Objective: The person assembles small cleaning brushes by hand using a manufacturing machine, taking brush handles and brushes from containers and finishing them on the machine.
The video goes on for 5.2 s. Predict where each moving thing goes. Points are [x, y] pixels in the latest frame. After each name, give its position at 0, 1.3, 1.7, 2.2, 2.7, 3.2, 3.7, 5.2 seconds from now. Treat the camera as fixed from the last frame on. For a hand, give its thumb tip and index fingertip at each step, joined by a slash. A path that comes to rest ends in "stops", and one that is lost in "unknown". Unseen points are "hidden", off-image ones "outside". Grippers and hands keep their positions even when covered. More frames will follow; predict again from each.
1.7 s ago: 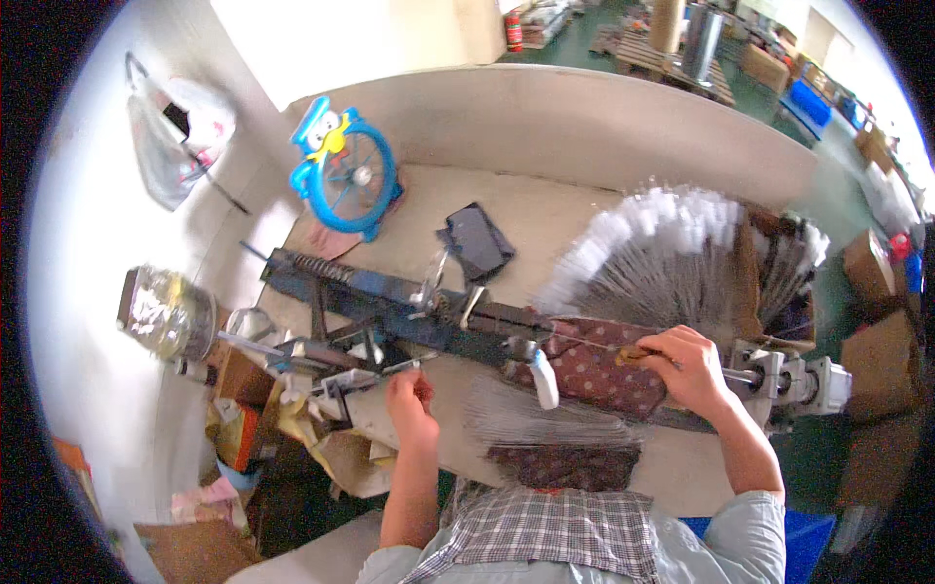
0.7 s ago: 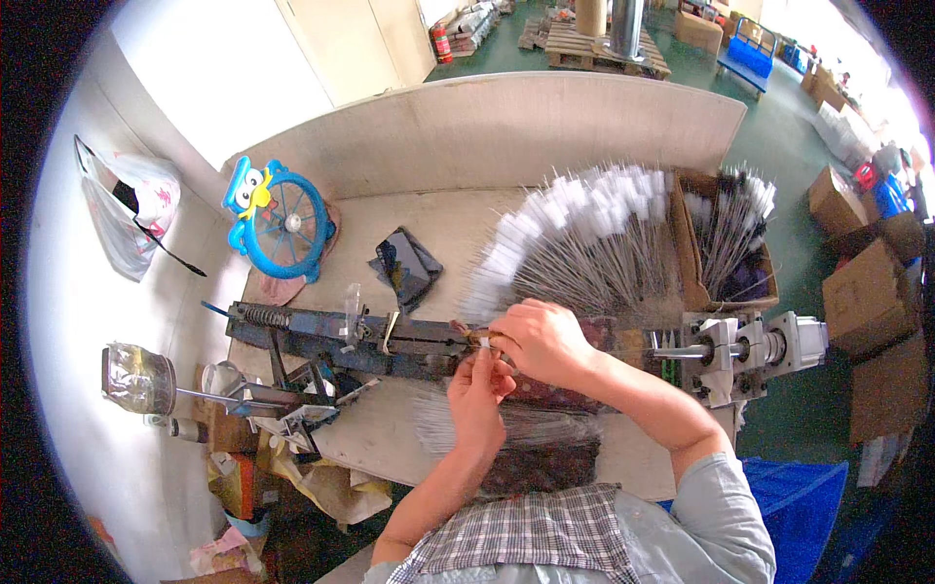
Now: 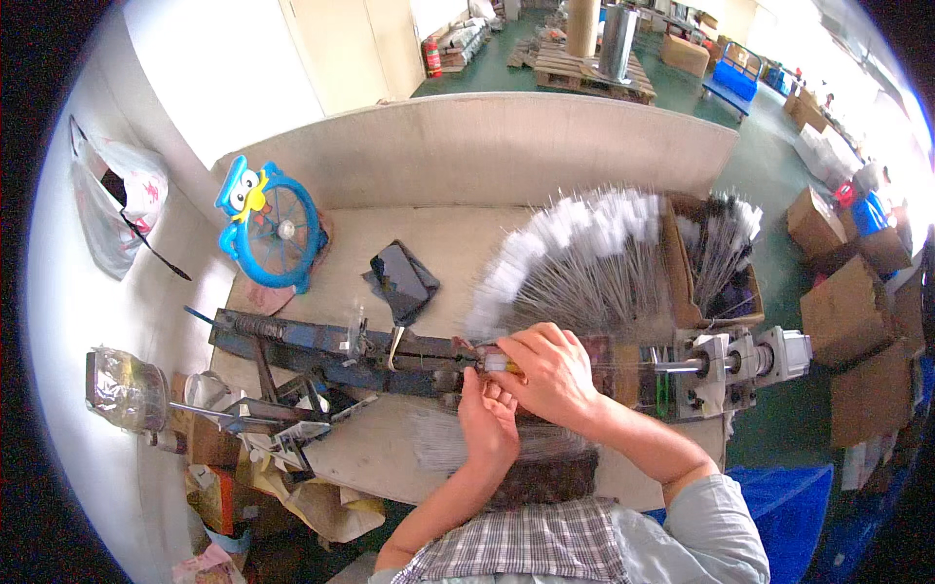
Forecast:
wire brush with white bristles: [500, 362] [499, 363] [505, 364] [506, 364] [531, 373] [571, 364] [571, 364] hidden
bristle dispenser crank: [299, 472] [299, 472] [299, 472] [299, 472] [299, 472] [299, 472] [263, 462] [289, 478]
left hand: [463, 372]/[492, 360] [494, 367]/[500, 363] [493, 369]/[496, 361] [498, 370]/[497, 360] [452, 374]/[495, 359] [460, 414]/[466, 392] [245, 459]/[264, 458] [610, 364]/[611, 351]
right hand: [502, 380]/[505, 346] [520, 377]/[512, 357] [520, 376]/[514, 354] [523, 378]/[518, 360] [554, 384]/[548, 372] [560, 420]/[557, 412] [592, 432]/[586, 424] [646, 338]/[645, 328]

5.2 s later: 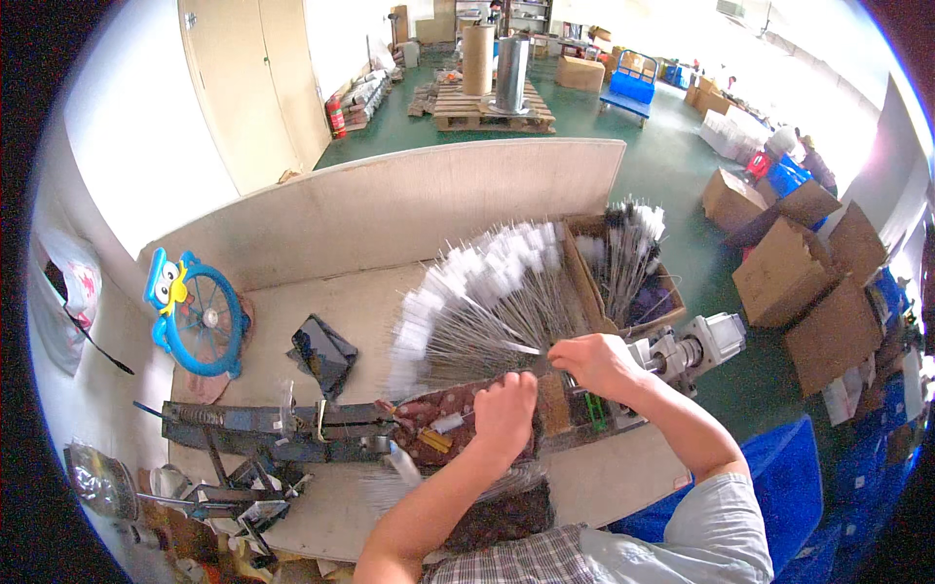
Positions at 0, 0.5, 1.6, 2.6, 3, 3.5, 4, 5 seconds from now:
small brass bristle holder: [434, 439] hidden hidden [427, 442] [437, 448] [452, 427] [479, 423] hidden
wire brush with white bristles: [523, 349] [439, 417] hidden [470, 413] [470, 413] [470, 413] [470, 413] [416, 419]
left hand: [531, 396]/[528, 384] [466, 432]/[459, 426] [402, 441]/[425, 448] [364, 470]/[363, 468] [289, 494]/[305, 495] [354, 487]/[357, 485] [457, 420]/[464, 416] [388, 431]/[413, 423]
right hand: [557, 365]/[555, 356] [467, 421]/[461, 412] [408, 416]/[410, 412] [448, 463]/[440, 449] [445, 455]/[448, 442] [465, 425]/[453, 411] [490, 420]/[479, 406] [423, 437]/[415, 409]

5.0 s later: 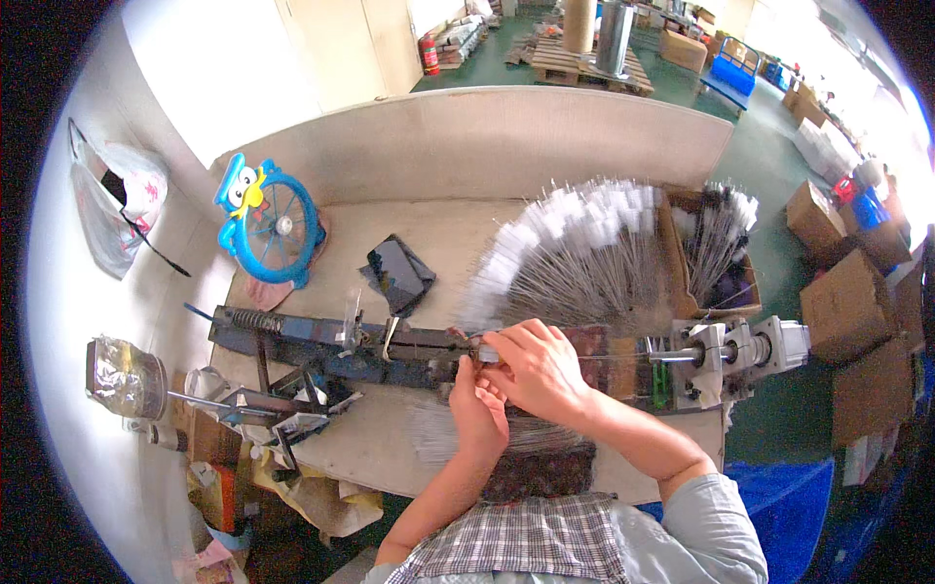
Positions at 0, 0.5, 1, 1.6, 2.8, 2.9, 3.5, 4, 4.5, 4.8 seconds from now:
wire brush with white bristles: [492, 353] [497, 353] [497, 356] [495, 356] [536, 350] [558, 353] stops
bristle dispenser crank: [286, 472] [286, 472] [286, 472] [286, 472] hidden hidden [260, 464] [283, 474] stops
left hand: [460, 360]/[487, 356] [490, 362]/[489, 355] [488, 364]/[487, 358] [485, 366]/[488, 356] [453, 368]/[486, 352] [473, 380]/[486, 365] [250, 457]/[267, 457] [379, 420]/[366, 410] [423, 434]/[412, 417] [463, 404]/[456, 387]
right hand: [496, 372]/[495, 342] [521, 370]/[515, 350] [518, 371]/[511, 351] [508, 368]/[504, 346] [546, 378]/[544, 363] [548, 386]/[547, 371] [520, 434]/[521, 429] [497, 428]/[490, 417] [545, 432]/[545, 423] [565, 422]/[567, 418]

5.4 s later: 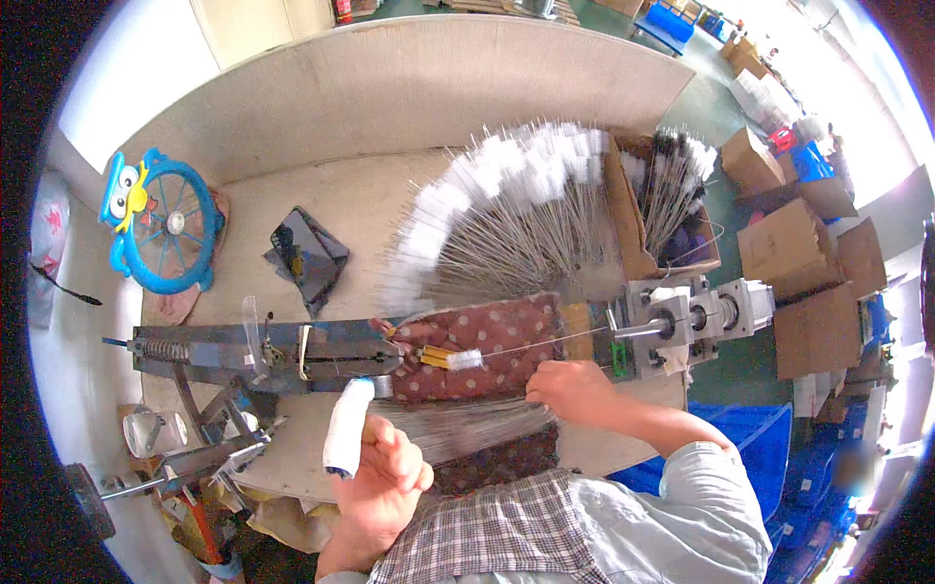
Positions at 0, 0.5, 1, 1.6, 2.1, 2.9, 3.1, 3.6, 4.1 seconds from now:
white-wrapped clamp lever: [348, 426] [351, 429] [351, 429] [351, 429] [351, 429] [432, 404] [411, 397] stops
wire brush with white bristles: hidden hidden hidden [524, 314] [511, 349] [494, 356] stops
left hand: [340, 425]/[389, 440] [580, 334]/[589, 309] [530, 297]/[535, 285] [469, 418]/[471, 407] [421, 421]/[420, 409] [427, 377]/[431, 374] [441, 392]/[424, 393] [271, 482]/[263, 479] [284, 438]/[303, 428]
right hand: [531, 403]/[532, 395] [565, 399]/[555, 391] [625, 403]/[622, 395] [593, 320]/[591, 309] [429, 362]/[431, 353] [478, 374]/[459, 361] [459, 389]/[445, 375] [445, 372]/[437, 356] [461, 360]/[447, 346]

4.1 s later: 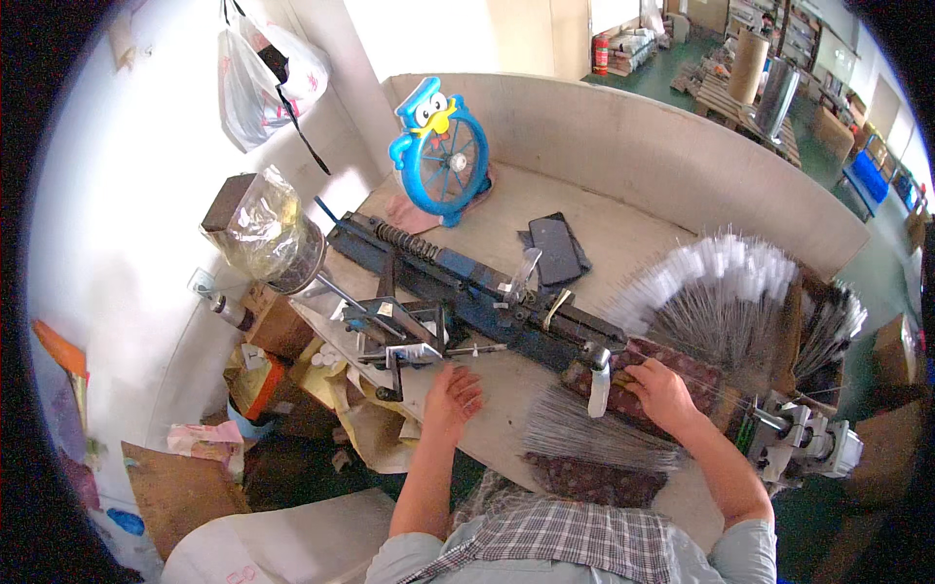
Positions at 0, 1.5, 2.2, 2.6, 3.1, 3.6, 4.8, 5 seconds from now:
small brass bristle holder: [624, 380] [696, 384] [652, 364] [654, 365] hidden hidden [641, 364] [643, 371]
wire brush with white bristles: [679, 372] [679, 372] [649, 355] [655, 352] [664, 353] [665, 355] [692, 366] [701, 372]
left hand: [449, 367]/[466, 372] [666, 385]/[669, 386] [626, 363]/[633, 375] [604, 350]/[629, 355] [620, 362]/[621, 354] [624, 363]/[627, 361] [617, 357]/[630, 354] [589, 353]/[628, 355]
right hand: [633, 387]/[629, 372] [700, 389]/[692, 377] [650, 363]/[648, 352] [636, 373]/[645, 346] [646, 378]/[648, 362] [650, 380]/[652, 356] [665, 383]/[671, 365] [667, 397]/[669, 382]

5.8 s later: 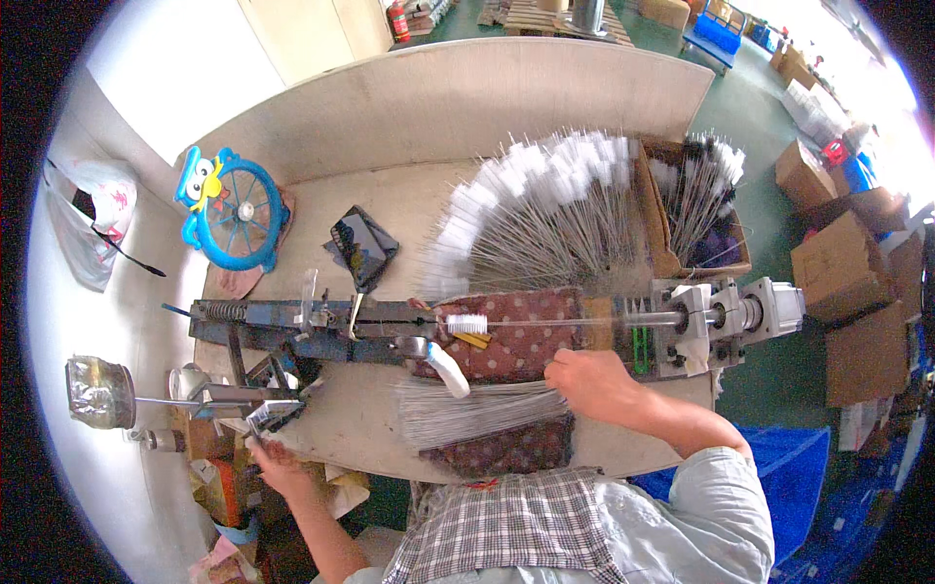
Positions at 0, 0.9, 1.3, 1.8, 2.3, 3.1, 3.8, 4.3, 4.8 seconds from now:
small brass bristle holder: [472, 339] [472, 339] [472, 339] [472, 339] hidden hidden [458, 334] [477, 350] [496, 328]
white-wrapped clamp lever: [447, 369] [438, 363] [366, 366] [366, 366] [366, 366] [441, 369] [427, 361] [442, 367] [442, 367]
wire brush with white bristles: [519, 323] [519, 323] [519, 323] [553, 309] hidden hidden hidden hidden hidden
thin folded wire stem: hidden hidden [562, 242] [566, 320] [526, 303] [528, 319] stops
bristle dispenser crank: [259, 438] [264, 464] stops
left hand: [254, 443]/[265, 439] [432, 346]/[458, 353] [510, 401]/[520, 405] [539, 304]/[541, 287] [516, 297]/[518, 282] [451, 362]/[452, 380] [462, 369]/[446, 362] [304, 394]/[317, 396] [392, 393]/[399, 394]
right hand: [565, 386]/[561, 380] [572, 382]/[569, 373] [656, 297]/[642, 280] [595, 326]/[597, 315] [532, 316]/[533, 303] [445, 325]/[453, 321] [472, 343]/[466, 324] [499, 353]/[482, 338] [515, 323]/[509, 308]

